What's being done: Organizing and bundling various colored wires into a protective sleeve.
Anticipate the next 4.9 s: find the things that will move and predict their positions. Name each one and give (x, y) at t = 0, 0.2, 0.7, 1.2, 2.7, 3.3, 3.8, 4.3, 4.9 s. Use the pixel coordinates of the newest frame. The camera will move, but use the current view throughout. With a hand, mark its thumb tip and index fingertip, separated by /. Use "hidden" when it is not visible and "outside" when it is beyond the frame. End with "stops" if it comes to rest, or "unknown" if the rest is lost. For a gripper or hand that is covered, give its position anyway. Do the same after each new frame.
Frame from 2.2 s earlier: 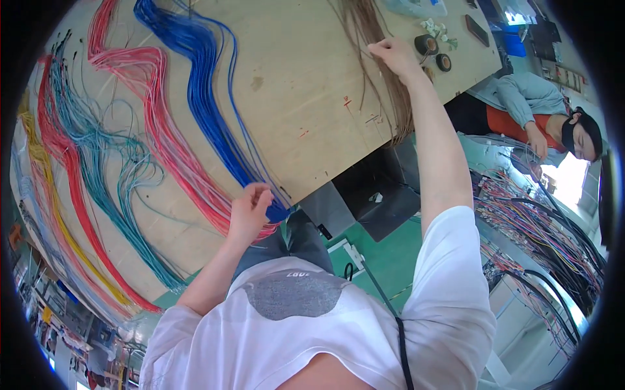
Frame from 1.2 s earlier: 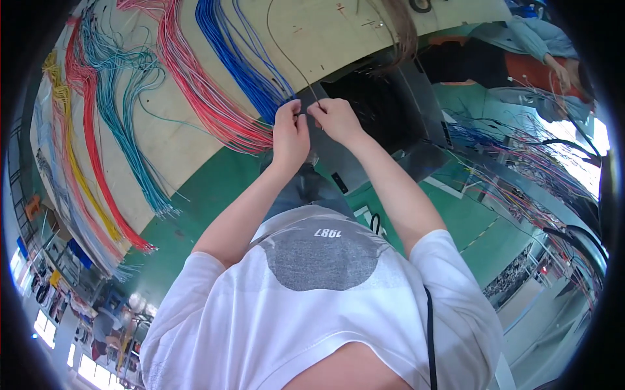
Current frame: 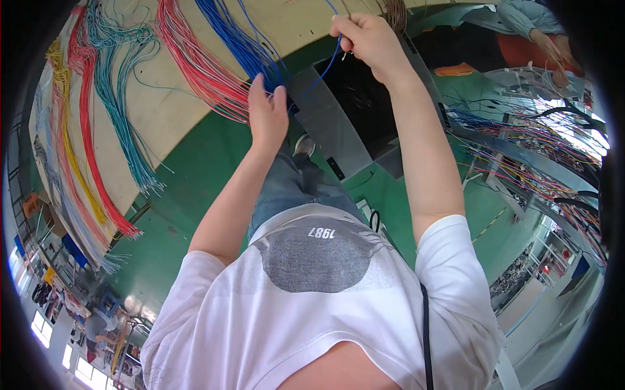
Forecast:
bunch of mixed-color wires: (337, 44) (337, 63) (270, 117) (285, 74) (196, 125) (162, 160) (198, 100) (155, 201) (107, 192)
left hand: (283, 89)/(276, 79) (328, 122)/(336, 125) (248, 99)/(260, 101) (234, 102)/(236, 109) (183, 166)/(187, 164) (142, 163)/(152, 158) (116, 210)/(114, 210) (112, 204)/(111, 203) (114, 214)/(115, 214)
right hand: (333, 22)/(334, 36) (345, 9)/(343, 18) (268, 151)/(274, 166) (287, 88)/(287, 85) (185, 121)/(187, 138) (156, 137)/(154, 154) (184, 68)/(178, 90) (154, 202)/(162, 217) (104, 194)/(109, 202)

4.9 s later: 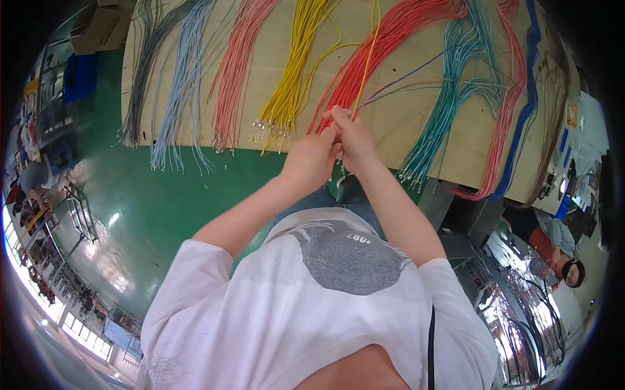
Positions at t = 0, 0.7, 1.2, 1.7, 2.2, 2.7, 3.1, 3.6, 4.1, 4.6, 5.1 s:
bunch of mixed-color wires: (353, 113) (374, 109) (375, 115) (376, 115) (377, 115) (375, 117) (381, 121) (460, 157) (485, 168) (493, 148) (506, 116)
left hand: (332, 143)/(326, 140) (312, 118)/(334, 121) (219, 74)/(213, 71) (203, 75)/(199, 72) (201, 69)/(200, 71) (156, 63)/(154, 67) (202, 46)/(204, 54) (486, 118)/(477, 125) (488, 143)/(487, 150) (452, 179)/(454, 188) (444, 166)/(449, 177)
right hand: (342, 106)/(331, 119) (372, 94)/(362, 113) (370, 106)/(369, 131) (372, 107)/(370, 131) (373, 108)/(371, 131) (370, 111)/(366, 130) (374, 117)/(358, 125) (426, 189)/(416, 193) (474, 195)/(471, 188) (488, 155)/(480, 156) (499, 112)/(497, 119)

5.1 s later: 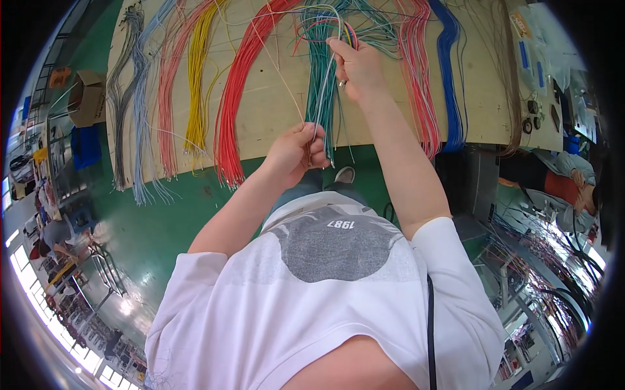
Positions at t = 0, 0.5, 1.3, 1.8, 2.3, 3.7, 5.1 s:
bunch of mixed-color wires: (344, 39) (342, 93) (431, 299) (452, 304) (443, 272) (451, 214) (402, 192)
long blue wire: hidden hidden hidden hidden hidden (411, 256) (459, 231)
left hand: (310, 124)/(321, 132) (336, 146)/(341, 142) (434, 328)/(421, 325) (448, 307)/(435, 308) (445, 276)/(440, 274) (470, 216)/(466, 224) (404, 194)/(402, 202)
right hand: (332, 42)/(338, 49) (347, 106)/(348, 121) (427, 333)/(422, 335) (486, 322)/(478, 303) (415, 301)/(415, 295) (396, 264)/(393, 262) (420, 183)/(419, 182)

